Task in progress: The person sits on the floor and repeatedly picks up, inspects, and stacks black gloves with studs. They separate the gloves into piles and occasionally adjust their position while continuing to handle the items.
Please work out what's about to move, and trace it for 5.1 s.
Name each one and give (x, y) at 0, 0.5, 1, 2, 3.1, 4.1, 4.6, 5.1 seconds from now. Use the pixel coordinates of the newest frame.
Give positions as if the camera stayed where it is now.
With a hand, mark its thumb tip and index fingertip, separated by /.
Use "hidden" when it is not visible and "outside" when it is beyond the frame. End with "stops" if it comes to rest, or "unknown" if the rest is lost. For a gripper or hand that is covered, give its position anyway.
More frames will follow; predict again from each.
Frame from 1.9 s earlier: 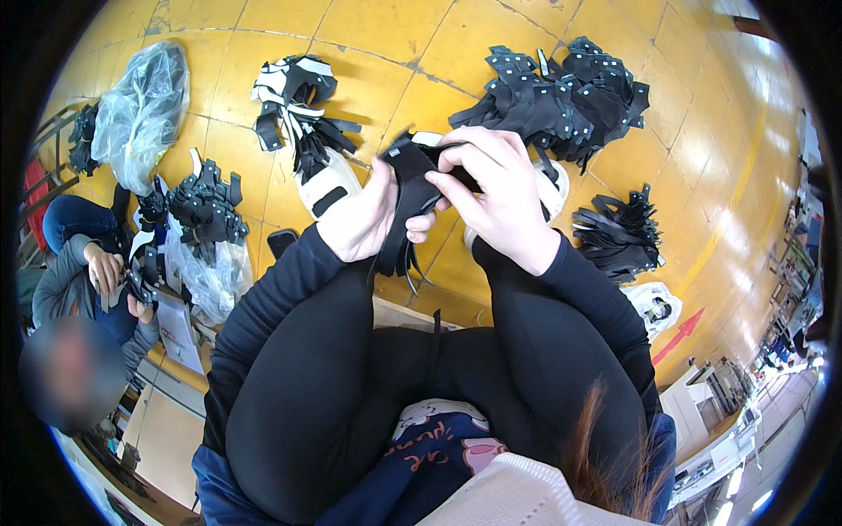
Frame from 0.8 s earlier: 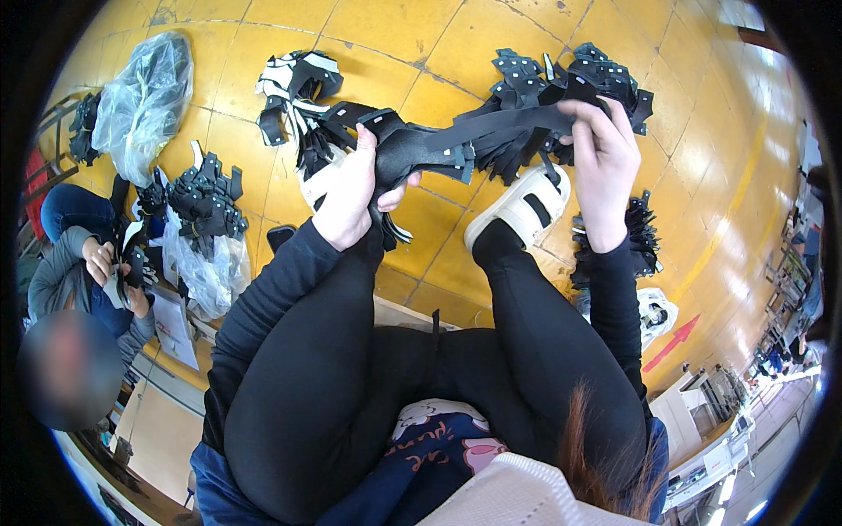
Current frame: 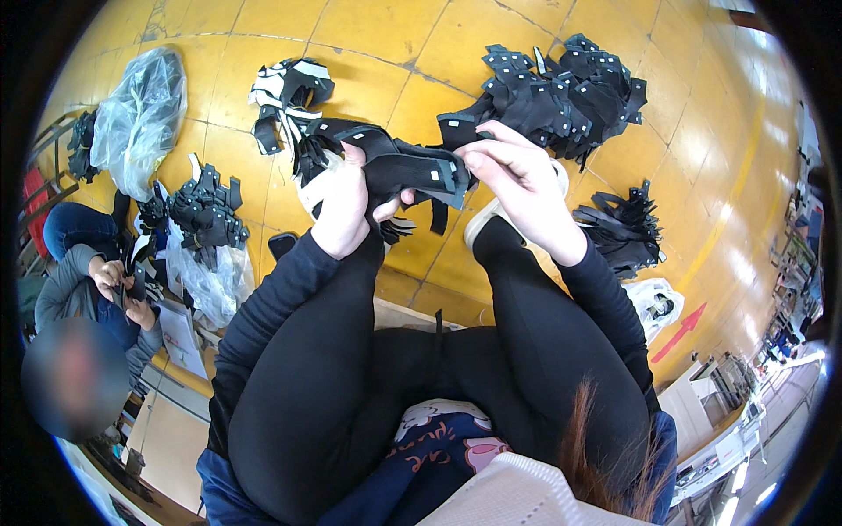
bundle of black cut pieces: (392, 171) (400, 159) (433, 137) (609, 150) (533, 108) hidden hidden hidden
bundle of black-and-white cut pieces: (292, 108) (292, 108) (292, 108) (292, 108) (294, 105) hidden outside hidden
black cut piece with white backing: (459, 129) (452, 134) (458, 144) (621, 244) hidden hidden hidden hidden
left hand: (347, 129)/(405, 156) (343, 133)/(402, 155) (384, 139)/(418, 140) (471, 154)/(467, 139) (312, 101)/(307, 113) unknown
right hand: (464, 164)/(457, 162) (469, 162)/(452, 171) (453, 178)/(457, 173) (637, 263)/(637, 272) (670, 491)/(635, 499) unknown

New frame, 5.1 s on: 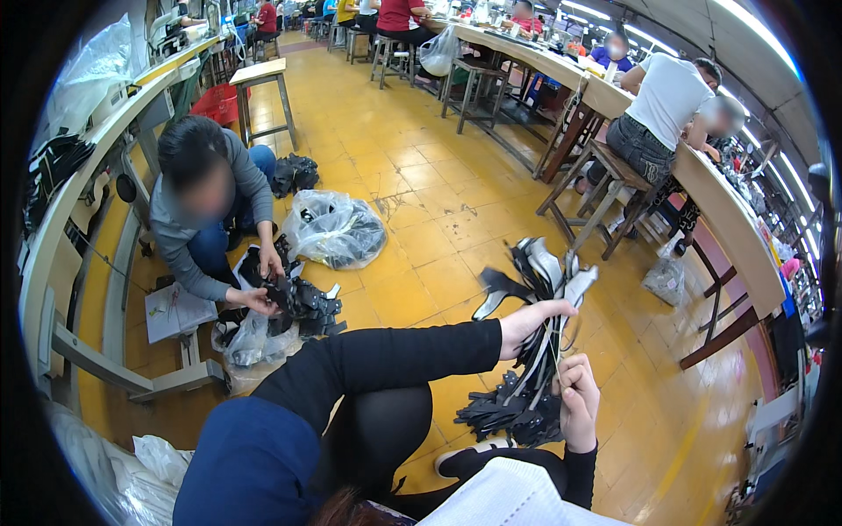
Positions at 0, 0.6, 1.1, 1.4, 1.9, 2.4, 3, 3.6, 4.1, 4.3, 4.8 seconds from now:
bundle of black-and-white cut pieces: (546, 309) (536, 298) (515, 281) (510, 283) (546, 318) (568, 359) (575, 365) (582, 351) stops
yellow rubber band: (559, 352) (520, 390) (554, 403) hidden hidden hidden hidden hidden hidden hidden hidden
left hand: (575, 309)/(566, 324) (570, 289)/(566, 306) (544, 272)/(542, 283) (536, 273)/(533, 282) (548, 313)/(550, 322) (564, 378)/(559, 379) (551, 389)/(554, 362) (570, 351)/(556, 339) (566, 355)/(565, 346) (565, 363)/(570, 347) (572, 363)/(572, 338)
right hand: (566, 392)/(566, 393) (527, 394)/(524, 390) (560, 417)/(558, 422) (586, 408)/(581, 406) (500, 492)/(504, 489) (560, 393)/(552, 386) (561, 370)/(552, 367) (566, 367)/(566, 359) (559, 371)/(568, 359) (558, 371)/(569, 358) (563, 378)/(573, 363)

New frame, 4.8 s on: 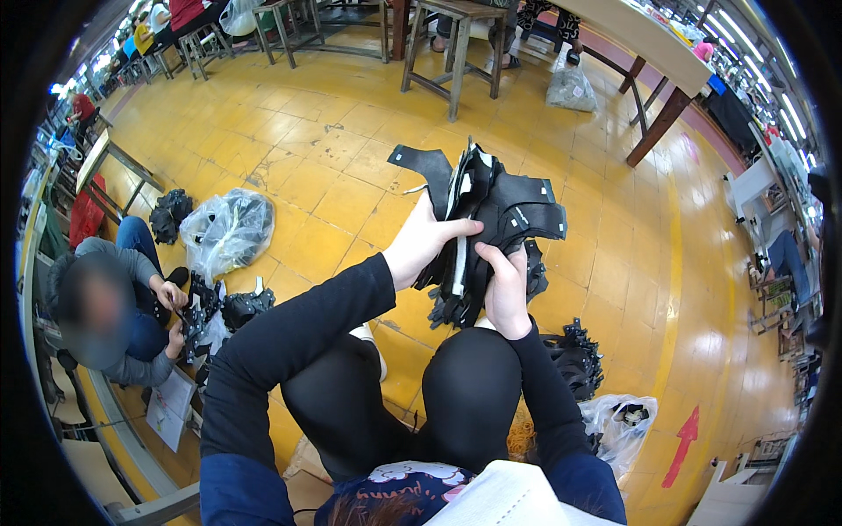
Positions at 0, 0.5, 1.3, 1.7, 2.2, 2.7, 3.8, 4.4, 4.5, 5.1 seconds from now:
bundle of black-and-white cut pieces: (476, 213) (480, 213) (477, 216) (458, 203) (480, 214) (510, 240) (508, 225) (488, 204) (473, 191) (460, 197)
left hand: (479, 224)/(469, 196) (432, 187)/(429, 204) (455, 212)/(453, 202) (435, 190)/(444, 193) (450, 231)/(449, 224) (504, 246)/(500, 230) (488, 178)/(479, 187) (466, 188)/(456, 180) (452, 191)/(444, 184) (447, 215)/(450, 204)
right hand: (482, 244)/(485, 222) (519, 241)/(530, 216) (506, 231)/(506, 219) (476, 232)/(471, 231) (480, 234)/(475, 218) (530, 229)/(514, 225) (550, 231)/(542, 223) (531, 208)/(530, 197) (494, 199)/(497, 184) (453, 203)/(447, 203)

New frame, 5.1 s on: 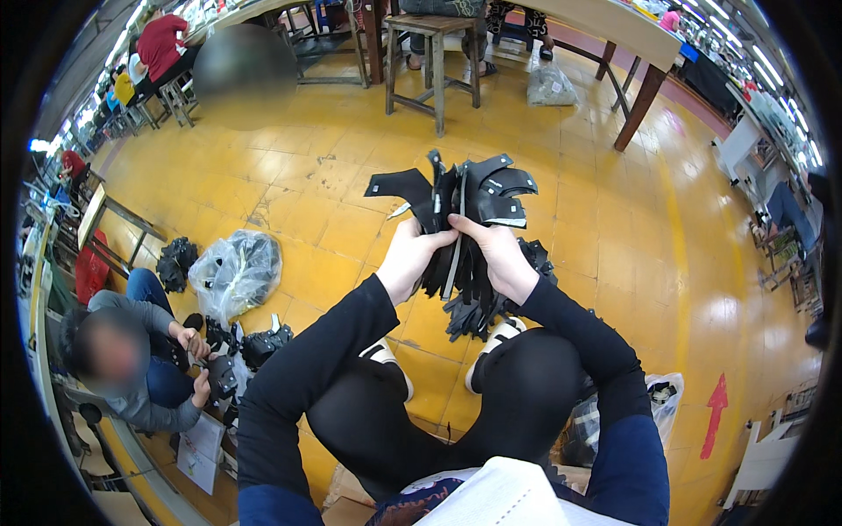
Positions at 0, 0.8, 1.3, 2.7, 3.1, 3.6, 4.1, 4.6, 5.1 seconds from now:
bundle of black-and-white cut pieces: (463, 210) (464, 198) (454, 202) (417, 212) (434, 207) (406, 193) (422, 192) (424, 200) (446, 200)
small bunch of black cut pieces: hidden hidden hidden (530, 185) (507, 210) (464, 190) (478, 194) (478, 202) (515, 245)
left hand: (453, 229)/(454, 218) (431, 191)/(471, 199) (467, 252)/(471, 219) (424, 228)/(446, 224) (435, 219)/(459, 223) (443, 205)/(451, 204) (457, 227)/(458, 215) (458, 236)/(445, 200) (467, 244)/(459, 207)
right hand: (457, 217)/(451, 217) (486, 204)/(465, 197) (471, 211)/(468, 186) (548, 198)/(557, 179) (494, 208)/(496, 196) (450, 251)/(470, 218) (470, 237)/(474, 230) (471, 235)/(474, 241) (525, 219)/(503, 227)

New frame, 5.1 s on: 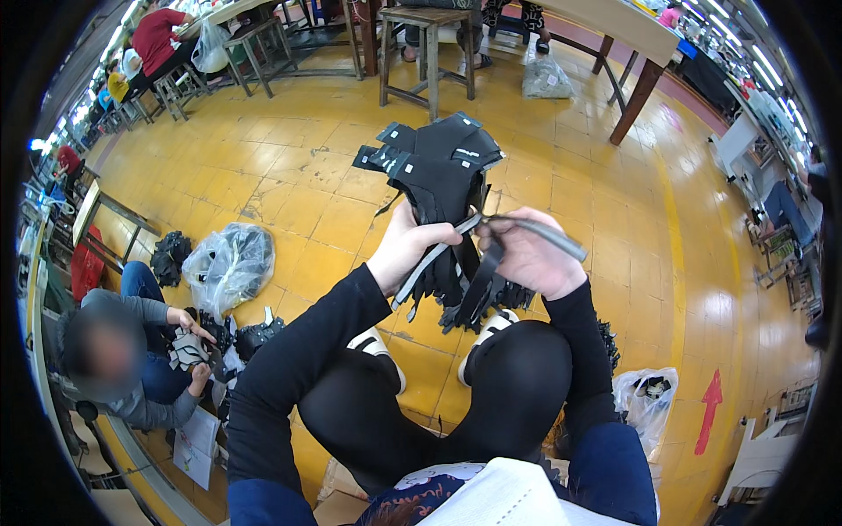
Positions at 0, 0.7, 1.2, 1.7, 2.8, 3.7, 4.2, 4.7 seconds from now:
bundle of black-and-white cut pieces: (437, 191) (419, 195) (411, 187) (411, 187) (411, 186) (398, 199) (412, 198) (450, 217)
small bunch of black cut pieces: (507, 237) (611, 213) (470, 179) (481, 177) (472, 186) (517, 170) (533, 181) (533, 162)
left hand: (457, 235)/(450, 198) (443, 225)/(437, 207) (438, 208)/(435, 196) (455, 224)/(437, 192) (447, 224)/(434, 196) (398, 213)/(423, 201) (420, 230)/(443, 206) (465, 252)/(464, 213)
right hand: (517, 210)/(495, 218) (634, 213)/(626, 208) (463, 218)/(477, 220) (471, 215)/(487, 216) (472, 212)/(476, 218) (519, 183)/(505, 178) (535, 180)/(536, 184) (519, 186)/(511, 177)

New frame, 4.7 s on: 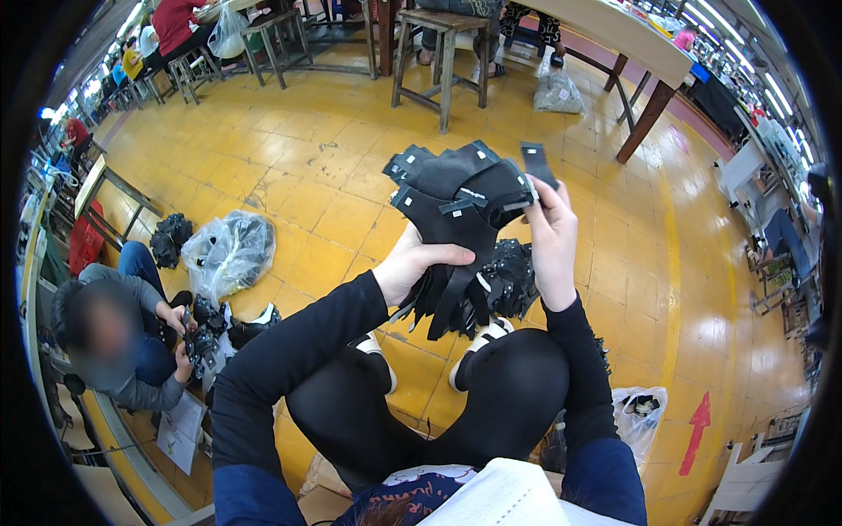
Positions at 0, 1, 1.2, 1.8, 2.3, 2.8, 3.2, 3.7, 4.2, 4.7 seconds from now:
bundle of black-and-white cut pieces: (454, 221) (445, 210) (448, 210) (423, 199) (460, 233) (449, 234) (450, 228) (444, 226) (388, 195) (428, 218)
small bunch of black cut pieces: (539, 174) (505, 183) (509, 184) (585, 154) (572, 161) (584, 183) (510, 197) (504, 211) (536, 273) (486, 278)
left hand: (467, 256)/(468, 218) (463, 231)/(464, 216) (463, 240)/(465, 223) (443, 227)/(450, 223) (465, 269)/(471, 247) (466, 254)/(464, 232) (471, 247)/(468, 223) (451, 222)/(466, 224) (376, 173)/(410, 182) (419, 216)/(439, 220)
right hand: (524, 196)/(517, 186) (470, 225)/(484, 194) (474, 224)/(494, 213) (602, 131)/(592, 121) (573, 165)/(564, 157) (599, 171)/(605, 166) (502, 225)/(497, 204) (484, 226)/(495, 225) (548, 261)/(557, 255) (496, 267)/(501, 256)

